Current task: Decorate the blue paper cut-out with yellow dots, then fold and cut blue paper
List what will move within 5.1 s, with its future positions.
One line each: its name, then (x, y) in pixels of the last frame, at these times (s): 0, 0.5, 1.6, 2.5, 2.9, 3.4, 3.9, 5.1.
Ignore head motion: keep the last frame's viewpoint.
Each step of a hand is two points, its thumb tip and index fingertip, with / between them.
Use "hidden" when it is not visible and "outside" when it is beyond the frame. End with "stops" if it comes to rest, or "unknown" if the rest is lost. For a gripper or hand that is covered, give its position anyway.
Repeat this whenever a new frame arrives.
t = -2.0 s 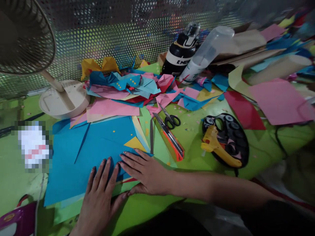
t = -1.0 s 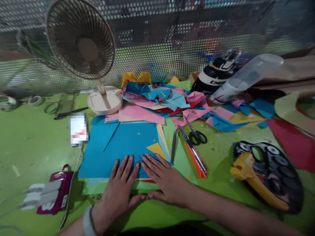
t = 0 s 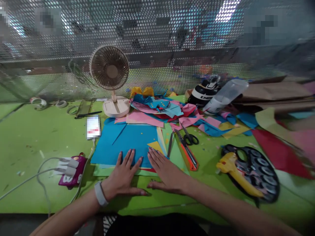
small folded blue paper sheet: (135, 151) (138, 153) (139, 153) (140, 149) (141, 152) (139, 153) (140, 151) (146, 161)
right hand: (149, 187)/(147, 155) (160, 183)/(159, 152) (160, 164)/(160, 157) (152, 164)/(162, 163) (162, 162)/(175, 160) (154, 147)/(156, 143) (137, 144)/(141, 140) (164, 161)/(157, 161)

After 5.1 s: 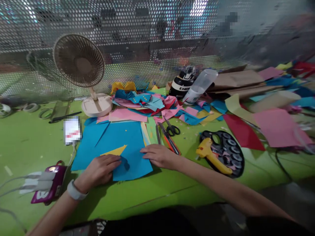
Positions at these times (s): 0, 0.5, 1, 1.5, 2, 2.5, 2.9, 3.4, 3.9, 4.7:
small folded blue paper sheet: (131, 161) (131, 155) (132, 147) (130, 150) (131, 148) (131, 149) (131, 148) (131, 147) (130, 151) (129, 149)
left hand: (115, 168)/(125, 164) (121, 161)/(116, 168) (131, 166)/(133, 149) (145, 185)/(144, 159) (144, 184)/(144, 159) (143, 182)/(144, 158) (142, 181)/(144, 158) (142, 182)/(144, 159) (144, 184)/(144, 162) (141, 183)/(134, 153)
right hand: (149, 157)/(142, 159) (144, 153)/(144, 152) (140, 147)/(144, 146) (140, 146)/(144, 146) (142, 143)/(146, 144) (143, 144)/(146, 143) (143, 143)/(146, 143) (144, 142)/(143, 137) (140, 178)/(136, 152) (139, 177)/(135, 153)

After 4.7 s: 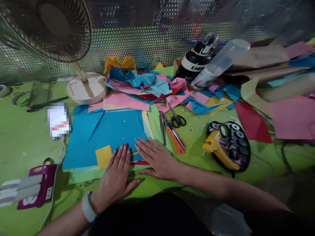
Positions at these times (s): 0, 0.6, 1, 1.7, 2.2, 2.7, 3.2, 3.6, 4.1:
right hand: (140, 174)/(135, 148) (149, 141)/(149, 139) (144, 138)/(149, 140) (143, 139)/(149, 140) (143, 139)/(146, 135) (141, 139)/(146, 138) (141, 137)/(146, 139) (147, 137)/(145, 132) (139, 174)/(136, 146)

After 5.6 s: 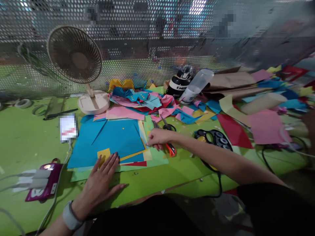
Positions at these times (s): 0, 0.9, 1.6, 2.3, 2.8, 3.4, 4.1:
small folded blue paper sheet: (127, 148) (127, 147) (126, 145) (126, 142) stops
orange utility knife: (169, 147) (169, 147) (169, 147) (167, 143) (179, 131) (157, 141) (155, 150)
left hand: (122, 185)/(121, 158) (137, 151)/(126, 163) (119, 149)/(116, 153) (129, 150)/(132, 140) (130, 151)/(131, 139) (131, 153)/(131, 138) (134, 157)/(133, 139)
right hand: (142, 148)/(152, 147) (133, 155)/(144, 152) (134, 152)/(143, 151) (166, 142)/(165, 133) (172, 132)/(173, 133) (155, 138)/(153, 136) (155, 150)/(150, 142)

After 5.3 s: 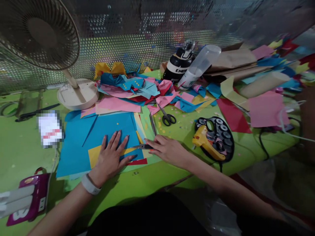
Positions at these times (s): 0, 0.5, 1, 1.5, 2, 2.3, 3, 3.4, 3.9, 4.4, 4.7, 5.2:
orange utility knife: (148, 147) (146, 149) (147, 148) (143, 146) (142, 146) (141, 145) (141, 145) (142, 146) (140, 147) stops
left hand: (131, 156)/(130, 137) (122, 151)/(125, 136) (103, 154)/(115, 144) (103, 154)/(116, 143) (103, 154)/(115, 144) (103, 154)/(115, 144) (112, 160)/(121, 150) (116, 165)/(123, 151) (116, 165)/(123, 150) (107, 158)/(114, 145) stops
right hand: (151, 152)/(146, 141) (150, 152)/(146, 143) (152, 152)/(150, 145) (143, 151)/(141, 142) (142, 150)/(141, 144) (142, 149)/(141, 144) (143, 149)/(141, 144) (143, 149)/(142, 145) (143, 150)/(140, 146) (143, 151)/(140, 146) (139, 151)/(138, 147) (140, 151)/(138, 147)

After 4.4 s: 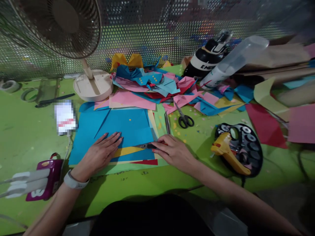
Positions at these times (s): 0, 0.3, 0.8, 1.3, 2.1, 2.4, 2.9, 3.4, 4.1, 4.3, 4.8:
orange utility knife: (153, 146) (151, 146) (151, 145) (151, 147) (148, 149) (146, 150) (143, 149) (144, 149) (143, 152) (141, 151) (140, 152)
left hand: (116, 151)/(125, 140) (116, 151)/(125, 140) (117, 152)/(125, 142) (120, 160)/(128, 148) (122, 168)/(127, 146) (123, 170)/(125, 144) (122, 171)/(123, 144) (120, 180)/(123, 151) (120, 180)/(123, 151) (120, 180)/(122, 151) (120, 182)/(122, 150)
right hand: (154, 150)/(151, 144) (151, 149)/(149, 145) (151, 149)/(149, 145) (152, 151)/(150, 145) (150, 153)/(148, 147) (148, 154)/(145, 147) (145, 153)/(143, 146) (145, 154)/(143, 147) (146, 156)/(142, 149) (144, 156)/(141, 149) (142, 156)/(139, 149)

